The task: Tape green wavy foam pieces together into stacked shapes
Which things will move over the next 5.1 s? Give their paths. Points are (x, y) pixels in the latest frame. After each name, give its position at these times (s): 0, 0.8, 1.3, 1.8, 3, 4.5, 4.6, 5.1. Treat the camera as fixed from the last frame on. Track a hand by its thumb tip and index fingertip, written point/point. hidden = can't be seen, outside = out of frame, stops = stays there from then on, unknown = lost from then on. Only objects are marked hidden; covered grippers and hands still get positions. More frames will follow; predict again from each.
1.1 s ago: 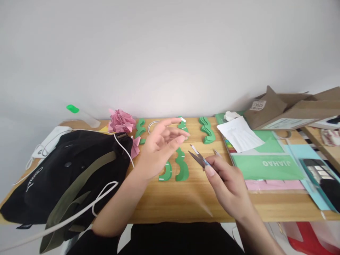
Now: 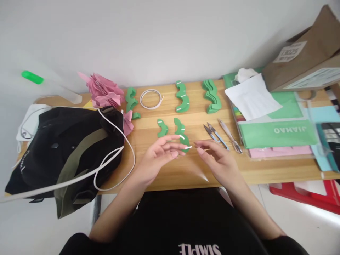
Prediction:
small white tape strip: (189, 147) (189, 156) (187, 145) (187, 143) (186, 144) stops
small white tape strip: (182, 137) (181, 171) (193, 168) (192, 166) stops
left hand: (180, 152)/(180, 139) (171, 179)/(183, 173) (188, 189)/(192, 170) (189, 192)/(192, 168) stops
right hand: (199, 149)/(195, 145) (193, 154)/(196, 159) (189, 143)/(192, 149) (188, 143)/(192, 148) (188, 145)/(189, 150) (197, 154)/(185, 151) (197, 153)/(186, 150) (197, 152)/(188, 147)

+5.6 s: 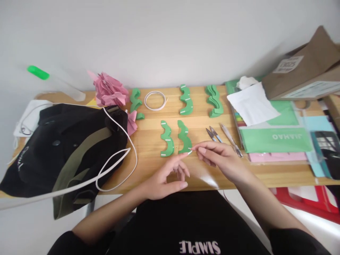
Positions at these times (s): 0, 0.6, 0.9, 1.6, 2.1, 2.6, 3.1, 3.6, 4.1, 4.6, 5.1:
small white tape strip: (190, 152) (191, 151) (191, 150) (198, 148) (198, 136) (192, 132) (181, 123) stops
left hand: (185, 184)/(188, 153) (185, 183)/(189, 152) (186, 184)/(189, 152) (181, 164)/(187, 152) (185, 153)/(183, 143) stops
right hand: (198, 149)/(192, 151) (193, 149)/(194, 149) (194, 149)/(194, 150) (200, 145)/(203, 149) (200, 134)/(203, 140) (193, 131)/(197, 136) (181, 122)/(185, 126) (180, 121)/(182, 125) (181, 123)/(182, 127) (180, 123)/(182, 127) (182, 124)/(186, 123)

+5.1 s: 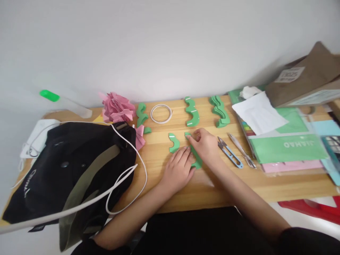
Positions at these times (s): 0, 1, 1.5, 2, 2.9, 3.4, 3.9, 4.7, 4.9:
blue thread snips: (230, 153) (230, 153) (238, 155) hidden hidden hidden hidden hidden hidden
white tape roll: (161, 113) (161, 113) (159, 111) (208, 141) (205, 151) (210, 153) (209, 152) (205, 154) (171, 115)
small white tape strip: hidden hidden hidden hidden hidden hidden hidden (214, 139) (180, 116)
left hand: (194, 166)/(193, 154) (194, 160)/(194, 152) (177, 117)/(173, 110) (215, 154)/(211, 122) (213, 153)/(210, 145) (218, 155)/(217, 148) (215, 156)/(215, 148) (210, 159)/(211, 151) (174, 125)/(179, 116)
right hand: (189, 136)/(194, 134) (202, 140)/(196, 137) (238, 157)/(227, 151) (246, 139)/(230, 130) (253, 129)/(227, 125) (246, 148)/(229, 160) (248, 147)/(247, 167) (245, 143)/(226, 149) (246, 144)/(228, 146)

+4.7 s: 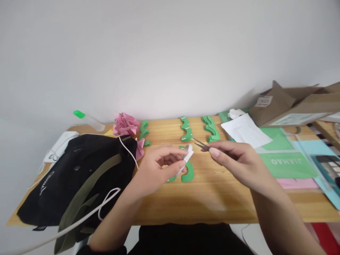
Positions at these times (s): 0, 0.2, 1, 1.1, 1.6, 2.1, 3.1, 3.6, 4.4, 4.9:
blue thread snips: (205, 147) (209, 148) (206, 169) (206, 169) (206, 169) (220, 150) (213, 146) (206, 158) (203, 151) (203, 151)
white tape roll: (185, 160) (167, 131) (158, 130) stops
small white tape strip: (190, 148) (173, 132) (193, 156) (193, 157) (192, 157) (195, 153) (194, 145) (197, 143) stops
left hand: (186, 163)/(188, 157) (168, 139)/(172, 132) (192, 150)/(189, 158) (192, 151)/(188, 159) (192, 157)/(190, 160) (194, 153)/(191, 155) (194, 145)/(193, 148) (196, 143)/(195, 149) (196, 141)/(195, 145) (196, 142)/(195, 145)
right hand: (207, 150)/(201, 157) (211, 152)/(204, 155) (208, 172)/(206, 161) (208, 172)/(205, 163) (208, 172)/(203, 164) (212, 155)/(207, 157) (210, 152)/(201, 143) (210, 152)/(197, 167) (205, 148)/(199, 165) (204, 148)/(200, 167)

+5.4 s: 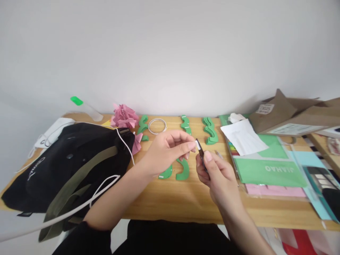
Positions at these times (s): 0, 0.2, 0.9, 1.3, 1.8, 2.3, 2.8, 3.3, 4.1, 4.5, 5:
blue thread snips: (201, 152) (202, 155) (197, 171) (196, 176) (210, 164) stops
small white tape strip: (197, 145) (185, 138) (190, 144) (190, 152) (180, 157) (185, 165) (185, 179) (185, 189) stops
small white tape strip: hidden (197, 146) (193, 163) (191, 169) (182, 170) (185, 184) (192, 172) (191, 162) (189, 161) (183, 161) (182, 162)
left hand: (199, 144)/(194, 148) (187, 139)/(183, 141) (193, 161)/(190, 146) (193, 166)/(189, 154) (182, 174)/(179, 161) (183, 188)/(185, 167) (170, 187)/(175, 179) (178, 210)/(183, 191) stops
right hand: (204, 152)/(199, 169) (204, 158)/(198, 169) (196, 175)/(201, 176) (192, 180)/(199, 179) (211, 172)/(214, 164) (188, 182)/(189, 186) (195, 172)/(196, 176) (193, 162)/(197, 166) (191, 160)/(195, 165) (184, 159)/(187, 165) (183, 160)/(186, 167)

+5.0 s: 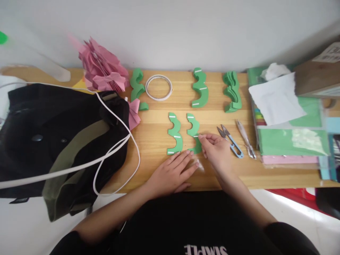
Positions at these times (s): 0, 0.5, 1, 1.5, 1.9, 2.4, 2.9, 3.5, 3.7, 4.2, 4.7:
small white tape strip: (198, 162) (198, 162) (198, 162) (197, 162) (196, 162) (196, 161) (197, 161) (197, 166) (198, 166) (199, 164) (208, 157)
left hand: (190, 183)/(197, 164) (191, 183)/(197, 164) (191, 184)/(197, 164) (191, 184)/(197, 164) (191, 183)/(195, 164) (190, 184)/(195, 164) (189, 182)/(196, 164) (190, 194)/(200, 168) (189, 190)/(198, 164) (188, 179)/(194, 162) (190, 181)/(193, 163)
right hand: (198, 134)/(200, 141) (199, 135)/(199, 141) (199, 136)/(200, 142) (195, 135)/(203, 142) (205, 145)/(199, 138) (201, 146)/(195, 138) (208, 144)/(202, 140) (203, 166)/(196, 162) (202, 168)/(201, 169) (202, 164)/(202, 166) (211, 157)/(211, 160)

